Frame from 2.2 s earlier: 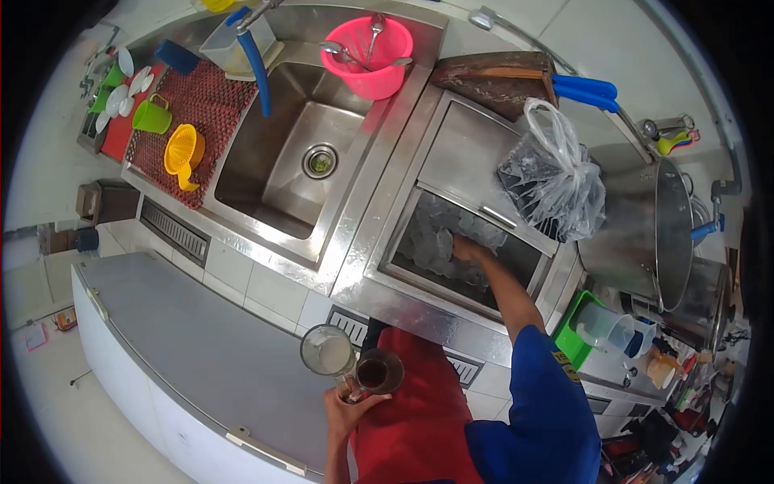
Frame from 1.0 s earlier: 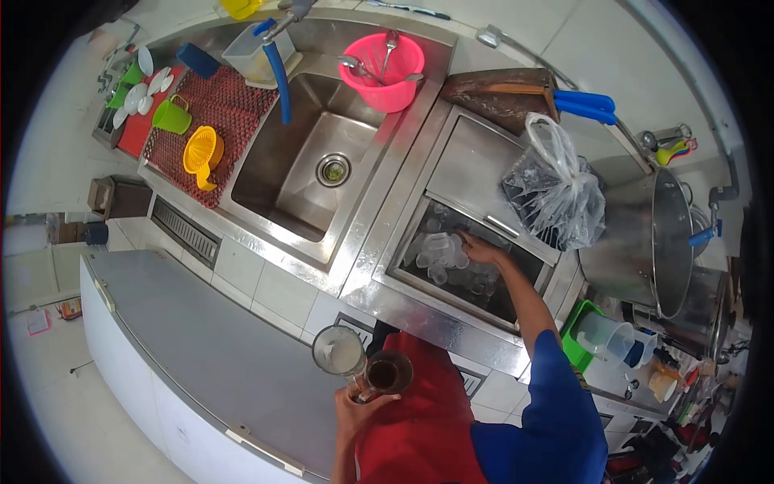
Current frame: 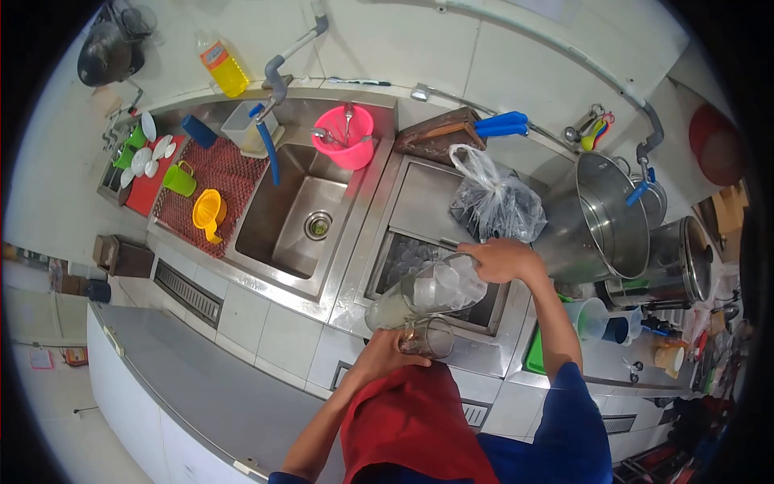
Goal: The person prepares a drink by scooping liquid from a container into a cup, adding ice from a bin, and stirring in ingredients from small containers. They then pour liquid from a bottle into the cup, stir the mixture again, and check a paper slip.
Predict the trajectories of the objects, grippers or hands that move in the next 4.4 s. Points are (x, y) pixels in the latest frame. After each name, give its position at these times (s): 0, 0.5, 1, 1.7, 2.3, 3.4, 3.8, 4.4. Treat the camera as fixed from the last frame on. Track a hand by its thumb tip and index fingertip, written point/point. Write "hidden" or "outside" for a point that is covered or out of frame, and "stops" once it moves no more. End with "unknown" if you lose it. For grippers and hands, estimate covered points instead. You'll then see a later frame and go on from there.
glass mug with pale liquid: (392, 309) (412, 296) (341, 306) (292, 347) (318, 304) (365, 270) (312, 295) (367, 416)
glass mug with dark tea: (429, 339) (449, 325) (385, 330) (339, 362) (364, 323) (408, 291) (366, 301) (409, 405)
metal ice scoop: (445, 284) (459, 271) (441, 288) (416, 281) (426, 271) (462, 269) (436, 288) hidden
steel sliding ice bin lid: (433, 206) (433, 206) (433, 206) (433, 206) (433, 206) (433, 206) (433, 206) (443, 254)
left hand: (427, 363)/(420, 344) (445, 347)/(432, 333) (393, 356)/(361, 360) (351, 380)/(324, 390) (372, 344)/(345, 355) (421, 309)/(400, 318) (378, 319)/(351, 337) (422, 418)/(401, 435)
right hand: (479, 270)/(458, 249) (501, 263)/(479, 238) (460, 291)/(460, 273) (429, 279)/(423, 267) (450, 266)/(443, 248) (501, 260)/(490, 237) (450, 287)/(455, 276) (439, 307)/(450, 291)

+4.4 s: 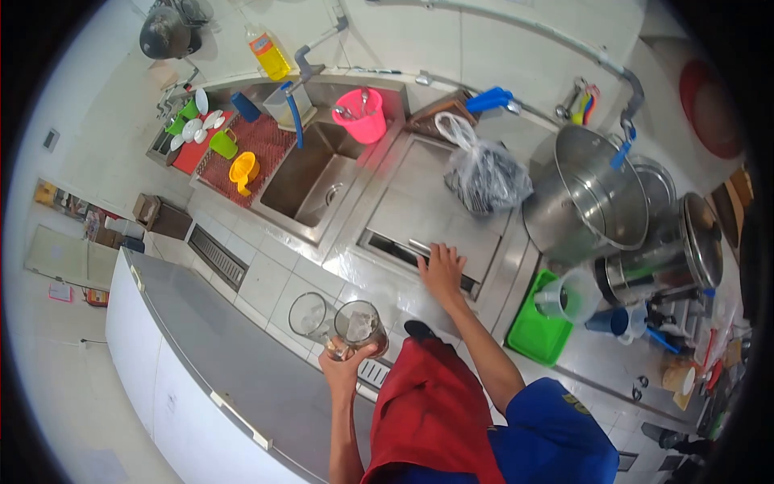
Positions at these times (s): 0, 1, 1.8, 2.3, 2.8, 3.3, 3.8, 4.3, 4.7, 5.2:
glass mug with pale liquid: (312, 317) (637, 375) (644, 361) stops
glass mug with dark tea: (359, 327) (636, 398) (664, 359) stops
steel sliding ice bin lid: (429, 212) (461, 250) stops
round white tub lid: hidden (690, 382) (690, 382) (686, 379) (678, 380) (682, 390) (684, 391) (682, 392) stops
green plastic spoon: hidden (679, 269) (679, 269) (679, 269) (679, 269) (679, 269) (679, 269) (678, 266) (708, 290) (691, 388)
left hand: (370, 347)/(345, 357) (627, 394)/(617, 405) (637, 384)/(635, 384) (620, 395)/(616, 395) (674, 388)/(677, 367) (672, 400)/(683, 367) (653, 401)/(658, 389) (669, 400)/(679, 370) stops
right hand: (419, 259)/(432, 246) (628, 414)/(646, 388) (658, 373)/(668, 347) (685, 372)/(700, 368) (676, 387)/(690, 370) (683, 396)/(692, 383) (693, 387)/(700, 378) (676, 273)/(678, 267) (701, 304)/(703, 302) (688, 405)/(692, 399)

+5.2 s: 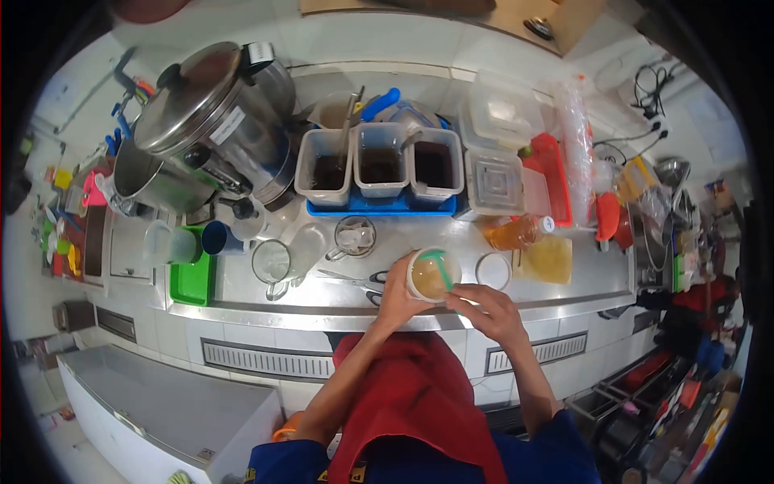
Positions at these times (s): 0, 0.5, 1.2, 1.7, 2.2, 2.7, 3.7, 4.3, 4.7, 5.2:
round plastic tub of lychees: (433, 275) (441, 290) (432, 289) (415, 289) (370, 304) (367, 301) (369, 299) (356, 304) (356, 307) (356, 311)
green plastic spoon: (440, 269) (449, 291) (442, 302) (437, 295) (370, 228) (386, 285) (398, 258) (367, 234) (385, 236) (380, 231)
left hand: (441, 301)/(421, 253) (443, 307)/(425, 262) (437, 308)/(416, 265) (421, 307)/(393, 268) (388, 320)/(353, 283) (385, 319)/(351, 281) (386, 317)/(351, 280) (378, 317)/(340, 286) unknown
right hand: (463, 301)/(455, 290) (453, 301)/(452, 292) (463, 313)/(458, 306) (468, 296)/(461, 295) (387, 254)/(383, 242) (412, 305)/(407, 294) (439, 241)/(424, 250) (384, 268)/(376, 258) (415, 245)/(408, 240) (415, 232)/(405, 230)

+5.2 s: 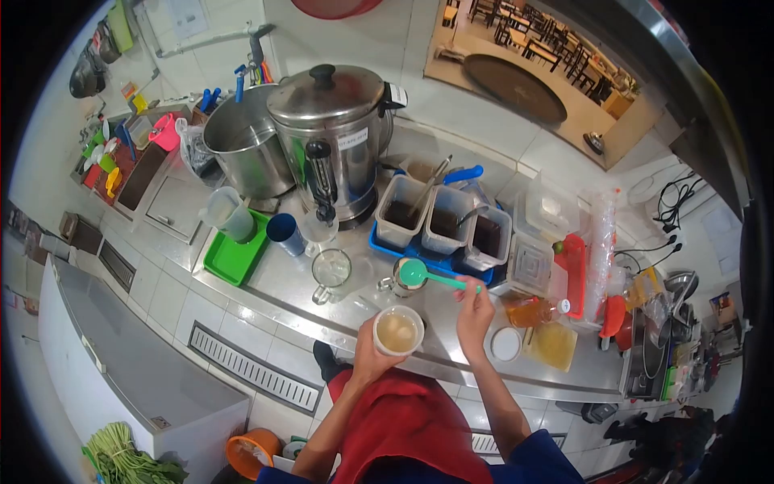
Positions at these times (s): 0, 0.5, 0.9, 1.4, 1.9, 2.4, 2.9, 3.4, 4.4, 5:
round plastic tub of lychees: (398, 332) (398, 335) (449, 335) (472, 328) (466, 330) (465, 329) (448, 338) (364, 356) (399, 311) (398, 306)
round white tub lid: (505, 344) (505, 344) (508, 343) (521, 346) (474, 323) (477, 324) (493, 325) (489, 325) (480, 325) (480, 325)
green plastic spoon: (429, 277) (404, 167) (404, 167) (404, 167) (404, 167) (404, 167) (404, 167) (396, 166) (416, 304) (407, 310)
left hand: (409, 352)/(385, 314) (413, 357)/(390, 318) (461, 360)/(449, 318) (473, 349)/(471, 311) (466, 347)/(468, 309) (465, 347)/(464, 308) (451, 355)/(450, 317) (381, 373)/(359, 331) (410, 334)/(383, 293) (407, 331)/(382, 289)
right hand: (468, 280)/(459, 278) (448, 210)/(459, 193) (488, 344)/(516, 341) (500, 368)/(535, 325) (460, 340)/(469, 305) (469, 345)/(474, 306) (481, 339)/(500, 308) (396, 161)/(398, 154) (444, 290)/(436, 293) (431, 290)/(425, 292)

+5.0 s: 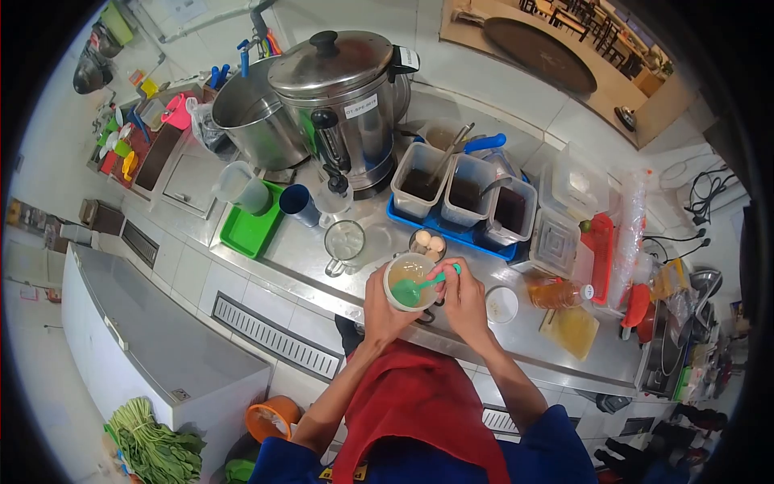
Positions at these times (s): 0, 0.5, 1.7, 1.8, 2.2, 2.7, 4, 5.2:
round plastic tub of lychees: (411, 282) (411, 280) (399, 294) (399, 297) (395, 307) (433, 320) (521, 323) (521, 323)
round white tub lid: (501, 305) (501, 305) (501, 305) (501, 305) (501, 305) (505, 306) (541, 324) (541, 324)
green plastic spoon: (422, 286) (425, 277) (460, 232) (464, 184) (435, 140) stops
plastic bottle of amber syrup: (556, 293) (556, 293) (556, 293) (556, 293) (556, 293) (556, 293) (554, 292) (370, 324)
left hand: (421, 309)/(395, 264) (417, 307)/(390, 264) (409, 315)/(378, 279) (407, 316)/(376, 282) (403, 327)/(375, 288) (439, 347)/(434, 303) (518, 310)/(522, 282) (380, 338)/(371, 300)
right hand: (445, 268)/(439, 269) (459, 250)/(447, 258) (493, 230)/(484, 226) (495, 191)/(486, 185) (464, 187)/(472, 174) (488, 312)/(530, 284) (570, 284)/(583, 279) (483, 133)/(493, 119)

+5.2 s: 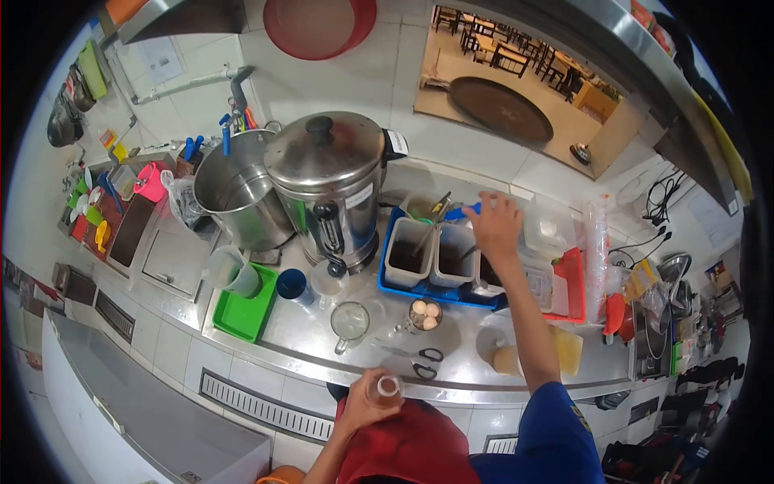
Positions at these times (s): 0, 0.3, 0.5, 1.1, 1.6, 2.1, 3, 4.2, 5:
plastic bottle of amber syrup: (383, 391) (353, 403) (349, 402) (352, 402) (355, 394) (365, 389) (393, 360) (392, 359) (388, 368)
small metal ladle: hidden hidden hidden (437, 217) (431, 208) (468, 204) (452, 316) stops
blue-handled utensil: (462, 212) (439, 190) (416, 206) stops
left hand: (402, 403)/(387, 372) (372, 411)/(351, 390) (370, 412)/(349, 386) (370, 410)/(349, 387) (376, 404)/(354, 378) (386, 399)/(367, 373) (418, 373)/(399, 344) (417, 374)/(399, 345) (410, 381)/(394, 353)
right hand: (468, 208)/(476, 195) (443, 193)/(451, 192) (455, 198)/(470, 191) (436, 211)/(443, 206) (435, 238)/(438, 237) (501, 231)/(503, 232) (489, 305)/(493, 307) (494, 293)/(497, 296) (498, 289)/(501, 294)

